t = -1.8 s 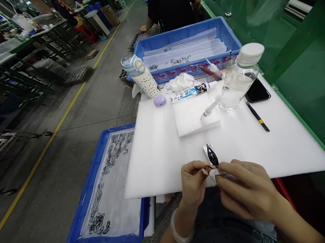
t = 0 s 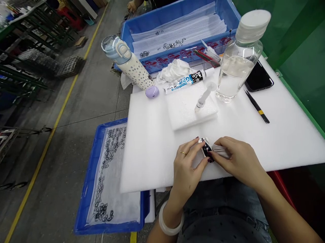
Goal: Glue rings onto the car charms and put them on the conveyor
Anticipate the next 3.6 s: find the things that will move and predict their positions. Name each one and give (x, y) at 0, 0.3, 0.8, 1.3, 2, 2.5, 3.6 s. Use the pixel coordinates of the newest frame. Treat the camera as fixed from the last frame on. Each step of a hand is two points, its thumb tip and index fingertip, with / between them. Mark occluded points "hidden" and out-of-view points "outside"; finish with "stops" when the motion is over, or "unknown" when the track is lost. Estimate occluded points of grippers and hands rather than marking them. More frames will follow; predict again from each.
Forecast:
black and white car charm: (207, 149) (208, 156) stops
white wiping cloth: (219, 148) (223, 151) (222, 151) (223, 151) (224, 150) (221, 158) (256, 122)
left hand: (206, 155)/(206, 140) (213, 159)/(206, 144) (207, 158)/(207, 145) (207, 158)/(206, 146) (206, 158)/(206, 146) (206, 158)/(206, 145) (200, 155)/(203, 142)
right hand: (212, 150)/(217, 152) (220, 151)/(217, 152) (216, 152)/(216, 152) (217, 151)/(216, 152) (221, 154)/(217, 152) (218, 163)/(212, 159) (211, 160)/(204, 142)

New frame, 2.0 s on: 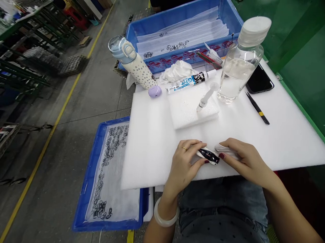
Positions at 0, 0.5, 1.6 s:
white wiping cloth: (224, 150) (221, 158) (255, 122)
left hand: (207, 157)/(207, 145) (206, 157)/(206, 145) (201, 154)/(203, 141)
right hand: (221, 154)/(217, 151) (218, 162)/(212, 158) (211, 159)/(205, 141)

